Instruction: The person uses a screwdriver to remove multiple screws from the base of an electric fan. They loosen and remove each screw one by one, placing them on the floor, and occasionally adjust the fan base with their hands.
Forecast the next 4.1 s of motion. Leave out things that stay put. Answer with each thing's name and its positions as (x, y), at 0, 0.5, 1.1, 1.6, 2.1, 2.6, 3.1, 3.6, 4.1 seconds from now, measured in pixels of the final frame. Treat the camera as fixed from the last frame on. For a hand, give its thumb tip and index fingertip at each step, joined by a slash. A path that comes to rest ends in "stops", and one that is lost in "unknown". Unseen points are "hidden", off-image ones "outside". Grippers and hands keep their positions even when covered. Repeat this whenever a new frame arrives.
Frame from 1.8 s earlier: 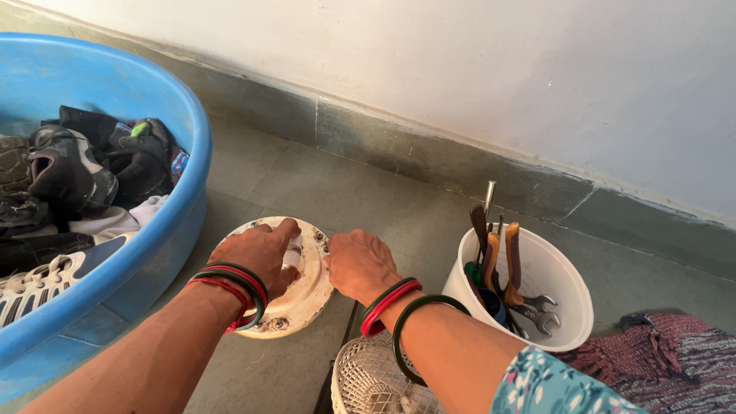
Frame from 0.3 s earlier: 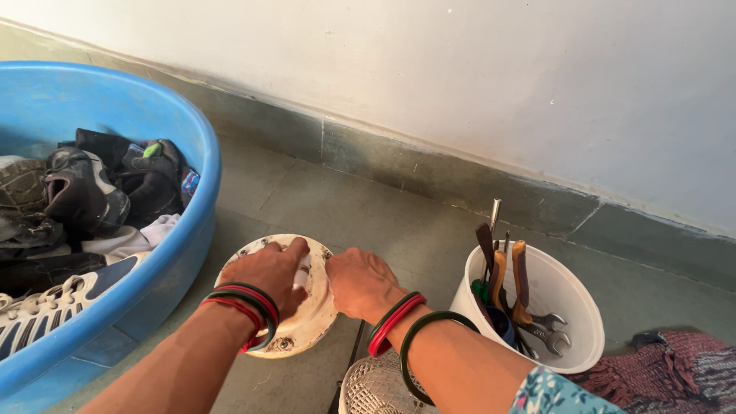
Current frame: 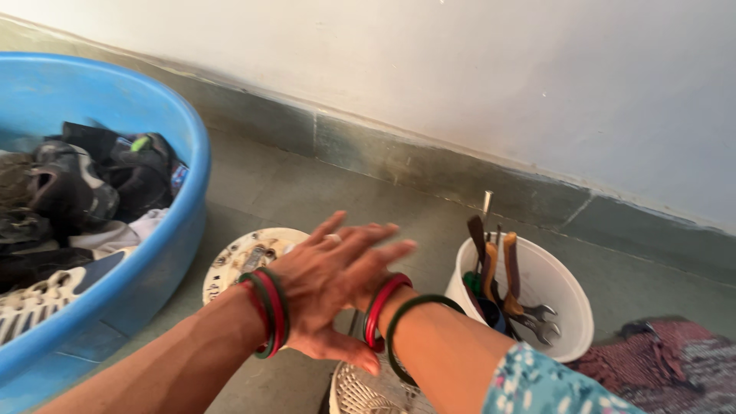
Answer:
round cream fan base: (260, 276) (260, 276) (268, 294) (273, 293) (260, 298) stops
small metal screw: (320, 251) (318, 251) (316, 250) (313, 238) (309, 223) (345, 219) (358, 237) (369, 251) (379, 264)
left hand: (372, 374)/(406, 243) (330, 320)/(348, 245) (281, 318)/(295, 244) (277, 317)/(294, 250) (305, 223)/(303, 218) (344, 216)/(340, 216) (373, 263)/(367, 254) (357, 262)/(361, 250) (360, 304)/(348, 287)
right hand: (302, 282)/(292, 264) (297, 268)/(287, 246) (325, 285)/(318, 273) (328, 271)/(319, 258) (319, 225)/(322, 224) (350, 229)/(347, 223) (375, 263)/(367, 256) (373, 271)/(366, 270) (368, 284)/(362, 289)

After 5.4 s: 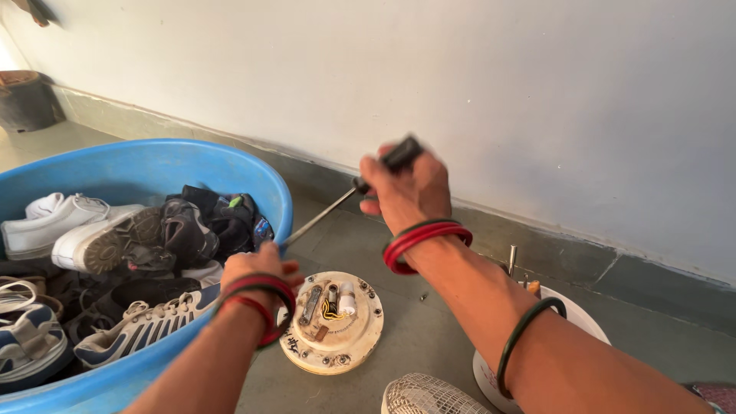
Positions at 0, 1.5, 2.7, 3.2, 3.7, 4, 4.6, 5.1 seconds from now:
round cream fan base: (330, 322) (337, 298) stops
long black-handled screwdriver: (359, 186) (387, 227) (387, 232) (383, 239) (383, 244) (394, 246) (385, 240) (406, 239)
left hand: (269, 244)/(278, 258) (331, 326)/(351, 303) (342, 340)/(349, 334) (343, 344)/(346, 340) (347, 346)/(342, 335) (352, 337)/(346, 330) stops
right hand: (365, 159)/(380, 157) (365, 217)/(386, 193) (367, 221)/(391, 197) (359, 240)/(373, 199) (360, 230)/(367, 213) (365, 229)/(377, 203) (368, 223)/(371, 193) (396, 209)/(405, 188)

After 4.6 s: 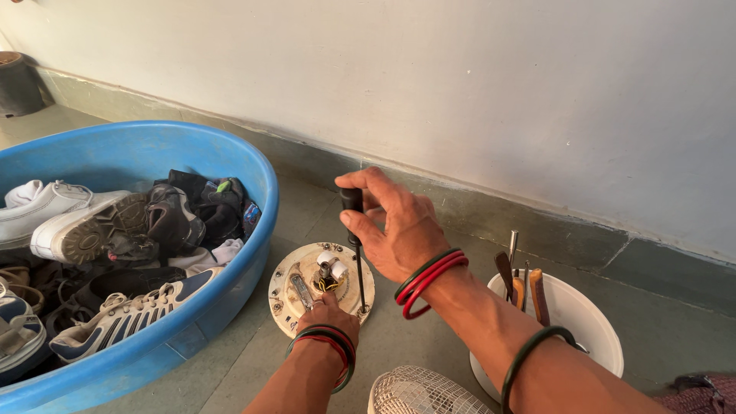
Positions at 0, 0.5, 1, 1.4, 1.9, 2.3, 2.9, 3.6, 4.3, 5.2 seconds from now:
long black-handled screwdriver: (355, 236) (379, 235) (368, 237) (374, 237) (361, 242) (360, 244) (368, 259) (372, 238) (359, 242) (364, 238)
left hand: (342, 336)/(341, 324) (341, 336)/(339, 323) (343, 338)/(341, 325) (328, 360)/(339, 315) (326, 360)/(344, 307) (329, 361)/(349, 320) (332, 352)/(341, 327) (340, 351)/(351, 317) (335, 362)/(350, 323) (334, 368)/(347, 327)
right hand: (342, 216)/(345, 183) (372, 200)/(382, 176) (358, 209)/(382, 189) (359, 210)/(391, 183) (341, 219)/(359, 189) (338, 222)/(353, 188) (357, 250)/(371, 229) (350, 210)/(388, 179) (335, 221)/(362, 196) (362, 214)/(370, 186)

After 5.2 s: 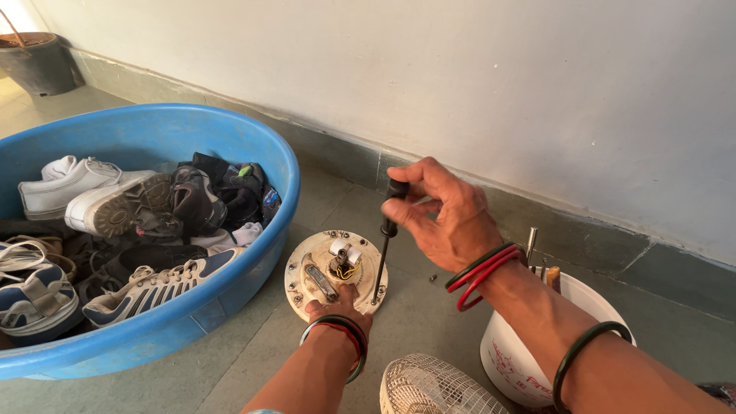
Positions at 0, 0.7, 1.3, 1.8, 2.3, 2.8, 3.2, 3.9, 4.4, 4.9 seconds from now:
long black-handled screwdriver: (389, 228) (395, 227) (392, 223) (402, 222) (392, 224) (393, 227) (396, 210) (394, 217) (403, 214) (403, 216)
left hand: (350, 354)/(363, 317) (343, 360)/(366, 315) (347, 361)/(370, 317) (346, 363)/(369, 319) (345, 360)/(369, 318) (346, 318)/(361, 291) (402, 217)/(405, 193) (410, 224)/(401, 198) (418, 225)/(397, 217) (393, 213)/(401, 203)
right hand: (388, 204)/(397, 178) (391, 183)/(399, 171) (405, 172)/(392, 163) (415, 169)/(410, 160) (400, 176)/(392, 168) (403, 180)/(393, 170) (406, 174)/(404, 161) (392, 178)/(408, 154) (393, 169)/(407, 164) (412, 175)/(419, 136)

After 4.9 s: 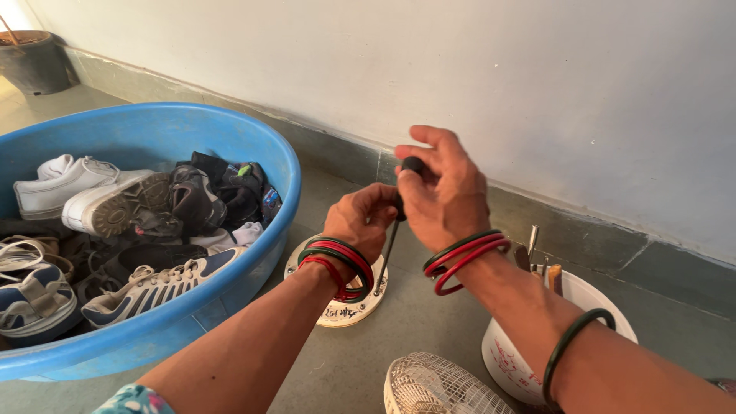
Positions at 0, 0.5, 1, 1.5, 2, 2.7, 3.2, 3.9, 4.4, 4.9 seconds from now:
long black-handled screwdriver: (400, 213) (385, 213) (385, 209) (394, 208) (394, 207) (393, 211) (389, 208) (390, 208) (390, 207) (394, 199)
left hand: (389, 209)/(398, 200) (394, 218)/(378, 205) (383, 204)/(378, 196) (398, 201)/(389, 183) (396, 203)/(387, 189) (393, 208)/(383, 201) (390, 212)/(379, 202) (390, 207)/(388, 179) (389, 208)/(396, 179) (354, 305)/(365, 273)
right hand: (408, 171)/(416, 132) (379, 169)/(389, 155) (386, 183)/(386, 151) (412, 202)/(398, 149) (402, 189)/(393, 152) (397, 190)/(384, 155) (393, 195)/(393, 139) (391, 200)/(395, 141) (392, 197)/(392, 146) (382, 169)/(390, 156)

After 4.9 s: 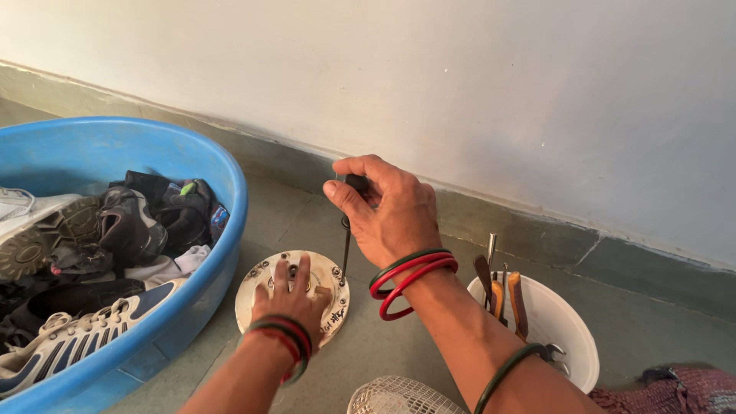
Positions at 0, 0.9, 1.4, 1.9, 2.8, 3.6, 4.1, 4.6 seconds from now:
long black-handled screwdriver: (347, 222) (344, 235) (353, 221) (354, 264) (401, 264) (396, 269) (405, 283) (361, 280)
left hand: (316, 334)/(327, 296) (275, 348)/(308, 310) (317, 321)/(328, 299) (327, 309)/(329, 304) (351, 302)/(355, 298) (360, 320)/(365, 304) (321, 272)/(327, 260) (268, 370)/(288, 335)
right hand: (331, 190)/(341, 174) (342, 208)/(340, 175) (355, 178)/(351, 148) (348, 243)/(347, 218) (396, 232)/(394, 207) (386, 248)/(382, 217) (393, 270)/(407, 245) (356, 255)/(378, 252)

